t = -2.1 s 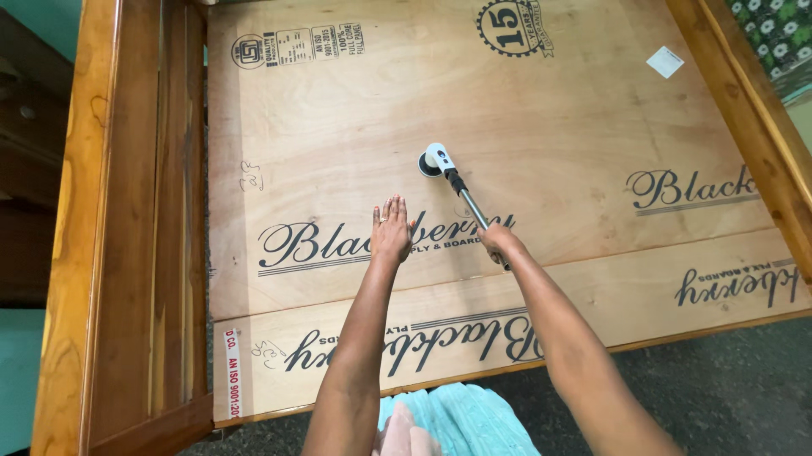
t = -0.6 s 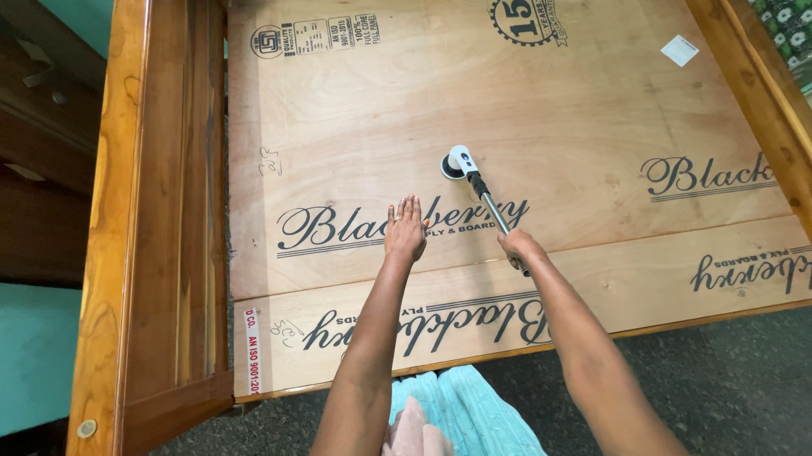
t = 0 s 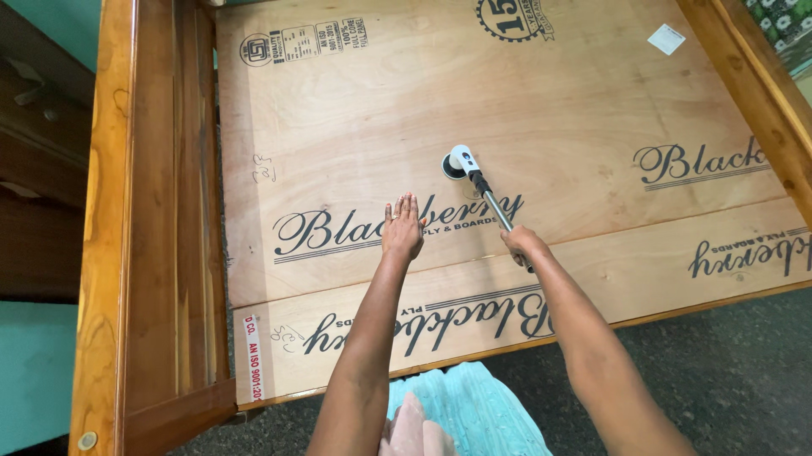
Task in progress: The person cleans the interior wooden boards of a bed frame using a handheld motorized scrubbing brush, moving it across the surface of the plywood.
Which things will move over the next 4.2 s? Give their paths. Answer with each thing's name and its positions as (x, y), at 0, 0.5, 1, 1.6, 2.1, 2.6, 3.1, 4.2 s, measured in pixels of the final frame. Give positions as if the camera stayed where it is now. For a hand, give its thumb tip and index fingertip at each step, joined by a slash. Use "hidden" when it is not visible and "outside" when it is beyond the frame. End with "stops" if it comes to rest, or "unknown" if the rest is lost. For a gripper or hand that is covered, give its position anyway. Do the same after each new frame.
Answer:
white motorized scrubbing brush with metal handle: (483, 187) (493, 190) (504, 191) (521, 193) (532, 196) (534, 199) (522, 206) (518, 223)
left hand: (423, 220)/(412, 196) (444, 221)/(432, 198) (459, 225)/(445, 203) (475, 227)/(461, 204) (488, 230)/(473, 208) (487, 236)/(471, 215) (483, 243)/(467, 221) (475, 257)/(461, 234)
right hand: (501, 231)/(511, 249) (512, 233)/(521, 247) (527, 235)/(536, 249) (546, 236)/(555, 251) (558, 238)/(567, 251) (563, 242)/(571, 255) (553, 248)/(562, 260) (548, 267)/(558, 279)

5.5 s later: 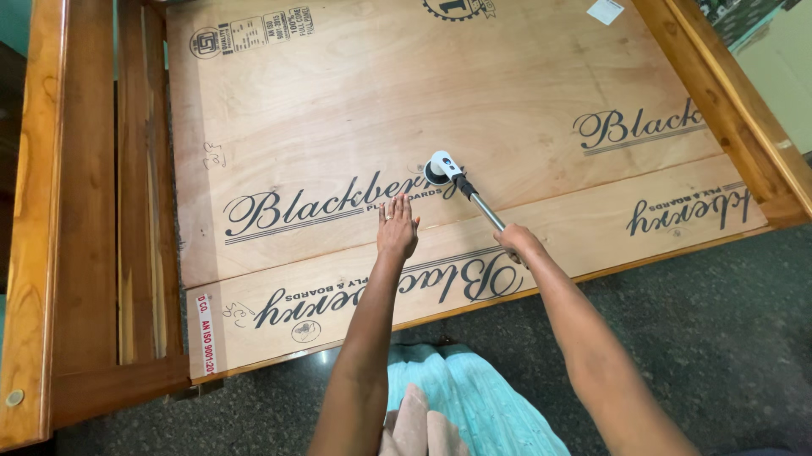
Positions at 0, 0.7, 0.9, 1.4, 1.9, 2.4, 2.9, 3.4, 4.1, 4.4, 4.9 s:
white motorized scrubbing brush with metal handle: (467, 190) (471, 192) (480, 190) (494, 178) (507, 184) (505, 193) (501, 203) (481, 221) (462, 277) (486, 252) (490, 247)
left hand: (417, 217)/(405, 195) (427, 216)/(413, 195) (432, 218)/(417, 197) (438, 215)/(422, 195) (444, 218)/(429, 199) (447, 222)/(431, 201) (444, 225)/(429, 205) (441, 227)/(425, 206) (439, 226)/(423, 203) (439, 228)/(423, 205) (441, 233)/(425, 210)
right hand: (496, 233)/(505, 246) (502, 237)/(511, 249) (512, 236)/(521, 249) (527, 222)/(535, 234) (537, 226)/(548, 240) (540, 237)/(548, 247) (536, 246)/(547, 258) (526, 260)/(536, 262) (525, 305)/(542, 312) (543, 290)/(561, 302) (541, 289)/(555, 297)

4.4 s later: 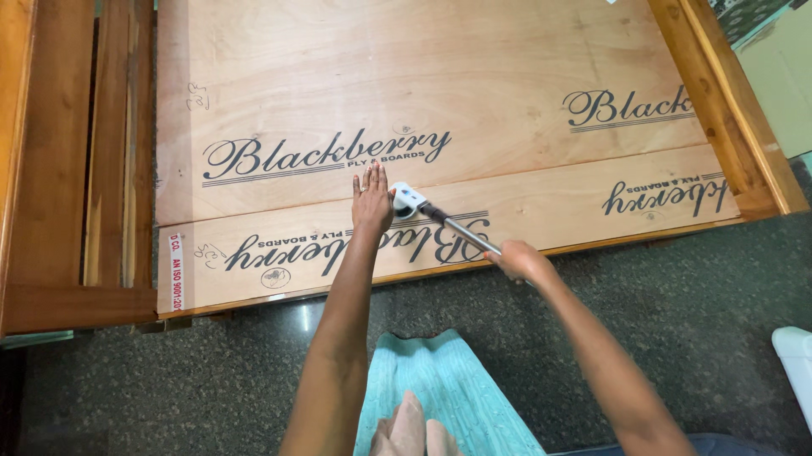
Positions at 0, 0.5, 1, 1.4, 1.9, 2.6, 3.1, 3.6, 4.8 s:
white motorized scrubbing brush with metal handle: (436, 215) (444, 212) (424, 229) (434, 235) (452, 235) (499, 248) (539, 289) (508, 239) (473, 226)
left hand: (393, 189)/(380, 165) (395, 194)/(382, 171) (391, 196)/(377, 172) (391, 196)/(377, 173) (393, 197)/(380, 174) (399, 198)/(385, 175) (404, 198)/(392, 174) (405, 202)/(394, 178) (401, 205)/(389, 182)
right hand: (486, 256)/(503, 268) (487, 256)/(501, 265) (477, 271)/(490, 270) (491, 279)/(506, 282) (507, 282)/(523, 284) (554, 306)/(570, 319) (615, 342)/(639, 358) (551, 302)/(564, 319) (508, 283)/(519, 292)

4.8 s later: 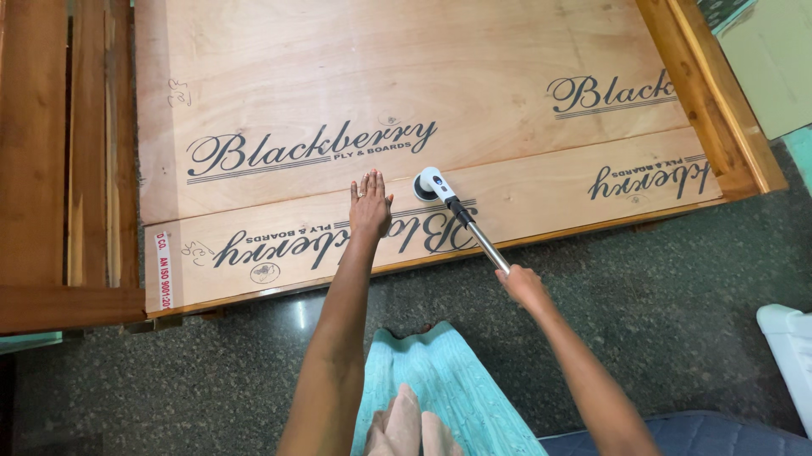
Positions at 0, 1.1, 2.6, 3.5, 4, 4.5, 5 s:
white motorized scrubbing brush with metal handle: (463, 215) (477, 201) (513, 172) (482, 219) (483, 235) (476, 241) (474, 241)
left hand: (391, 195)/(378, 172) (410, 197)/(399, 174) (443, 206)/(431, 189) (424, 189)/(412, 170) (421, 193)/(409, 173) (429, 202)/(418, 182) (442, 218)/(431, 197)
right hand: (498, 272)/(509, 280) (509, 254)/(520, 263) (556, 251)/(572, 267) (522, 280)/(536, 289) (521, 303)/(534, 313) (515, 306)/(527, 314) (511, 307)/(524, 314)

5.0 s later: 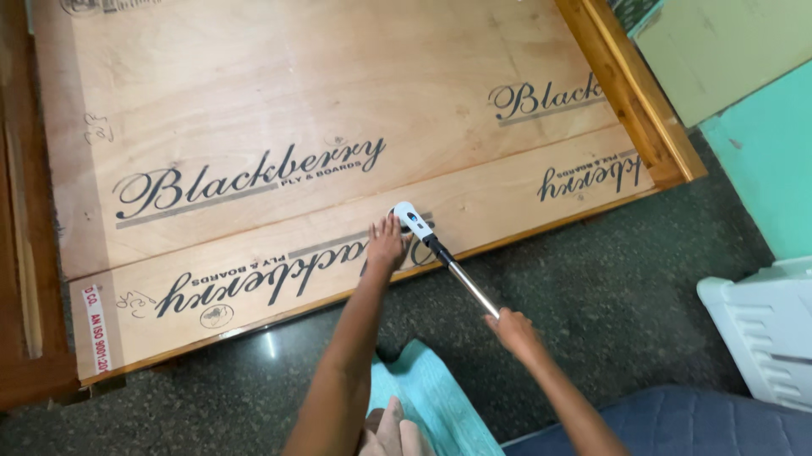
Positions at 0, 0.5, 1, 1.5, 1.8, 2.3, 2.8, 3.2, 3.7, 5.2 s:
white motorized scrubbing brush with metal handle: (444, 255) (435, 240) (437, 238) (448, 239) (444, 243) (440, 255) (453, 264) (461, 267) (472, 269) (483, 239)
left hand: (410, 234)/(395, 214) (463, 256)/(431, 241) (469, 255)/(433, 241) (419, 252)/(401, 234) (401, 245)/(383, 227) (396, 245)/(377, 228) (397, 247)/(378, 229) (401, 249)/(384, 230) (408, 250)/(391, 231) (414, 239)/(396, 219)
right hand: (488, 316)/(501, 321) (481, 299)/(493, 304) (475, 276)/(479, 264) (470, 270)/(482, 268) (467, 275)/(478, 272) (464, 290)/(475, 287) (474, 300)/(487, 296) (482, 304)/(494, 301) (490, 306)/(504, 303) (498, 274)/(510, 273)

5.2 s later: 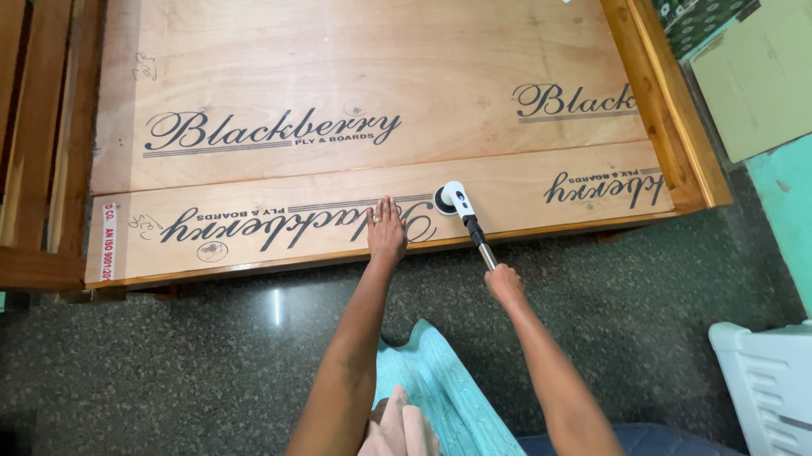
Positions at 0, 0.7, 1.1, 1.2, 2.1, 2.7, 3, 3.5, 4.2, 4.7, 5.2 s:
white motorized scrubbing brush with metal handle: (477, 234) (468, 214) (462, 200) (460, 198) (449, 162) (435, 133) (433, 126) (429, 110) (422, 90) (420, 85) (412, 79)
left hand: (404, 220)/(391, 198) (402, 197)/(389, 178) (395, 184)/(382, 164) (394, 183)/(381, 163) (384, 150)/(371, 131) (381, 133)/(364, 117) (378, 128)/(360, 113) (375, 109)/(358, 92) (367, 86)/(350, 71) (366, 79)/(350, 62) (364, 71)/(347, 55)
right hand: (485, 271)/(498, 273) (477, 250)/(490, 250) (471, 234)/(484, 235) (470, 232)/(482, 233) (463, 195)/(472, 194) (454, 164)/(463, 162) (448, 156)/(462, 153) (449, 143)/(459, 139) (440, 120)/(448, 120) (437, 115)/(444, 115) (432, 107)/(438, 109)

